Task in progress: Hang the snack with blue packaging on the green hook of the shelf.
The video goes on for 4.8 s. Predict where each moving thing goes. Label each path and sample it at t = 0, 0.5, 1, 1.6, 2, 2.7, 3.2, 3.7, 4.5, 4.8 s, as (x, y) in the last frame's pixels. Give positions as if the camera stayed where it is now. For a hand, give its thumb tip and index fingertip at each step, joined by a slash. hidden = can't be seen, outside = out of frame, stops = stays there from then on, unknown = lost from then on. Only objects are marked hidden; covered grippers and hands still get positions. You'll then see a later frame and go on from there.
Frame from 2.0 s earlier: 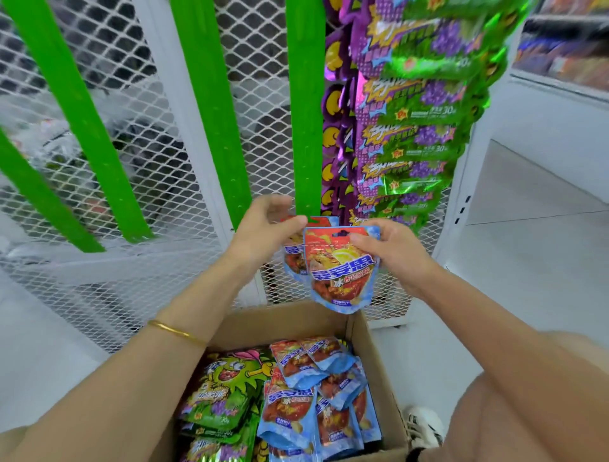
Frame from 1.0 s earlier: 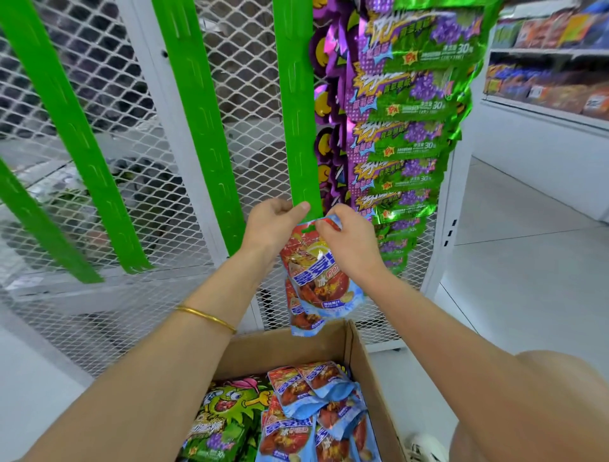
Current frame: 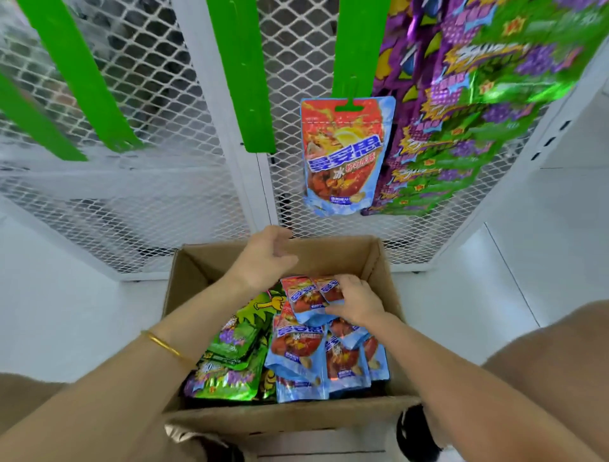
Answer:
blue snack pouch: (331, 290) (323, 289) (339, 288) (408, 158) (388, 117) (344, 187) stops
blue snack pouch: (304, 298) (304, 298) (304, 298) (304, 298) (304, 298) (304, 298) (304, 294) (314, 287) (443, 137) (434, 61)
left hand: (295, 253)/(293, 228) (309, 264)/(303, 279) (335, 287)/(349, 272) outside/(359, 25) outside (309, 140)/(284, 75) (276, 265)/(279, 240) (299, 276)/(293, 280) outside outside
right hand: (324, 308)/(337, 278) (351, 280)/(342, 282) (354, 228)/(351, 222) (423, 54)/(416, 64) outside/(408, 7) (385, 197)/(392, 168) (301, 300)/(333, 285) (317, 307)/(328, 281) (428, 73)/(439, 54) outside

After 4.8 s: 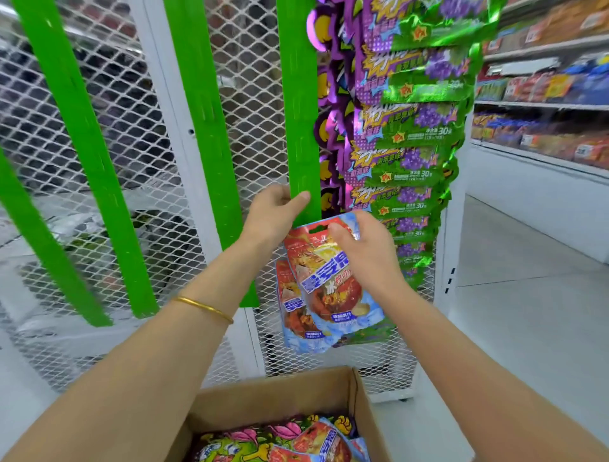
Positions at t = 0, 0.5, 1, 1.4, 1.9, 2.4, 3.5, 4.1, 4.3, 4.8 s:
blue snack pouch: (330, 276) (311, 272) (311, 280) (308, 277) (302, 311) stops
blue snack pouch: outside outside outside outside outside outside (332, 263) (298, 224) (291, 244) (291, 251)
left hand: (310, 192)/(308, 201) (310, 191)/(299, 196) (286, 246)/(294, 228) (279, 252)/(286, 217) (261, 360)/(262, 331) (259, 397)/(261, 377) (301, 161)/(284, 155) (300, 155)/(290, 168) (294, 164)/(285, 166) (262, 261)/(244, 221)
right hand: (332, 219)/(336, 226) (318, 208)/(330, 221) (324, 247)/(334, 235) (324, 258)/(341, 240) (322, 384)/(335, 364) outside/(299, 440) (336, 225)/(338, 227) (303, 174)/(310, 171) (301, 194)/(309, 189) (341, 275)/(345, 239)

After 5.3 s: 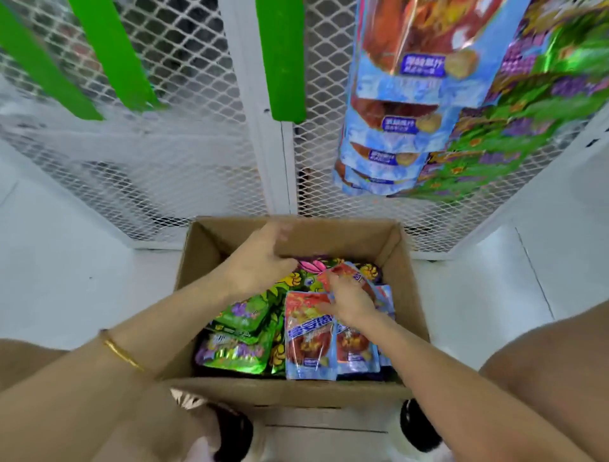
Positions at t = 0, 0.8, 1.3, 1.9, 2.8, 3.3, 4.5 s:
blue snack pouch: (348, 284) (333, 262) outside outside outside (400, 56) (400, 56)
blue snack pouch: hidden (400, 329) (400, 329) (400, 329) (400, 329) (345, 287) (513, 72)
left hand: (297, 254)/(295, 219) (322, 226)/(327, 233) unknown
right hand: (317, 305)/(328, 275) (354, 228)/(355, 228) outside unknown

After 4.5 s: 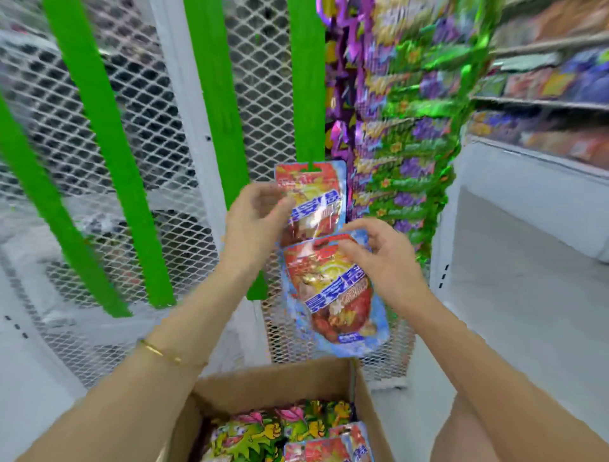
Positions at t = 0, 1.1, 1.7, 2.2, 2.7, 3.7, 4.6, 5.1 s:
blue snack pouch: (335, 295) (313, 181) (306, 187) (305, 230) stops
blue snack pouch: outside outside outside outside outside (350, 133) (319, 126) (320, 182)
left hand: (292, 202)/(285, 194) (309, 88)/(300, 95) (286, 165)/(267, 124) (273, 407)/(272, 384) (278, 416)/(275, 395) (295, 68)/(299, 79) (274, 31)/(321, 76) (239, 180)/(238, 166)
right hand: (336, 242)/(339, 235) (321, 107)/(323, 106) (329, 161)/(343, 131) (321, 439)/(331, 423) (319, 442)/(324, 435) (354, 60)/(362, 77) (337, 52)/(350, 72) (355, 172)/(370, 179)

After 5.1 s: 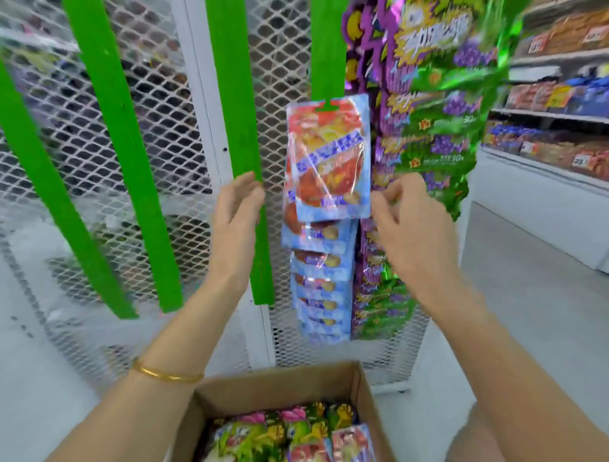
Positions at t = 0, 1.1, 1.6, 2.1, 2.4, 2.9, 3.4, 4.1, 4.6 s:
blue snack pouch: hidden (320, 432) (370, 249) (350, 114) (337, 86) (331, 129) (328, 117) stops
blue snack pouch: outside outside hidden hidden hidden hidden hidden outside (333, 420)
left hand: (258, 190)/(257, 176) (273, 388)/(278, 378) (297, 124)/(292, 114) (280, 54)/(322, 74) (270, 44)/(322, 57) (290, 39)/(319, 59) (301, 209)/(269, 166) (276, 422)/(275, 396) (315, 382)/(317, 388)
right hand: (376, 186)/(390, 193) (328, 423)/(332, 422) (374, 212)/(381, 214) (369, 24)/(391, 52) outside/(382, 20) (355, 41)/(372, 67) (366, 191)/(380, 178) (349, 442)/(346, 434) (337, 387)/(338, 382)

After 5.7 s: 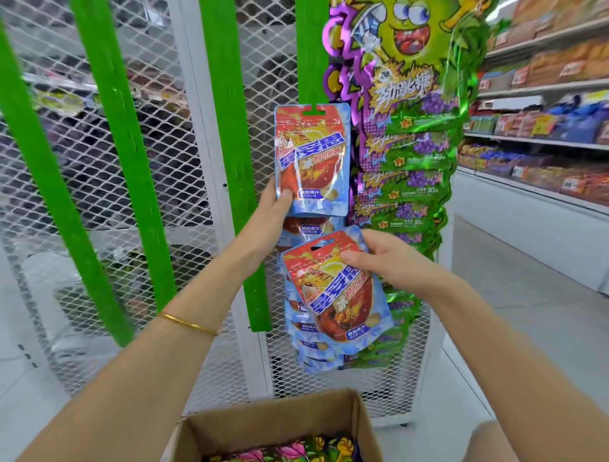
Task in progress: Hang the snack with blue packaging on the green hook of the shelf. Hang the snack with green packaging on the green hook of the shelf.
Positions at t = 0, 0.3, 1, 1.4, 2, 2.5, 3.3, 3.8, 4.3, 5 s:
blue snack pouch: (336, 291) (359, 271) (335, 101) (322, 96) (322, 124) (311, 122) (307, 124) hidden hidden hidden
green cartoon snack pouch: hidden hidden hidden hidden hidden hidden outside outside (201, 459) (124, 454)
left hand: (290, 187)/(287, 173) (283, 159)/(268, 149) (266, 26)/(305, 53) (262, 24)/(295, 58) (279, 62)/(306, 80) (280, 90)/(283, 82) (271, 281)/(266, 255) (219, 433)/(213, 417) (192, 443)/(194, 423) (228, 371)/(221, 371)
right hand: (338, 251)/(333, 252) (362, 234)/(352, 229) (344, 50)/(351, 21) (331, 36)/(332, 21) (326, 72)/(336, 56) (322, 88)/(345, 76) (318, 247)/(330, 224) outside/(286, 446) (271, 460)/(284, 455) (261, 384)/(263, 370)

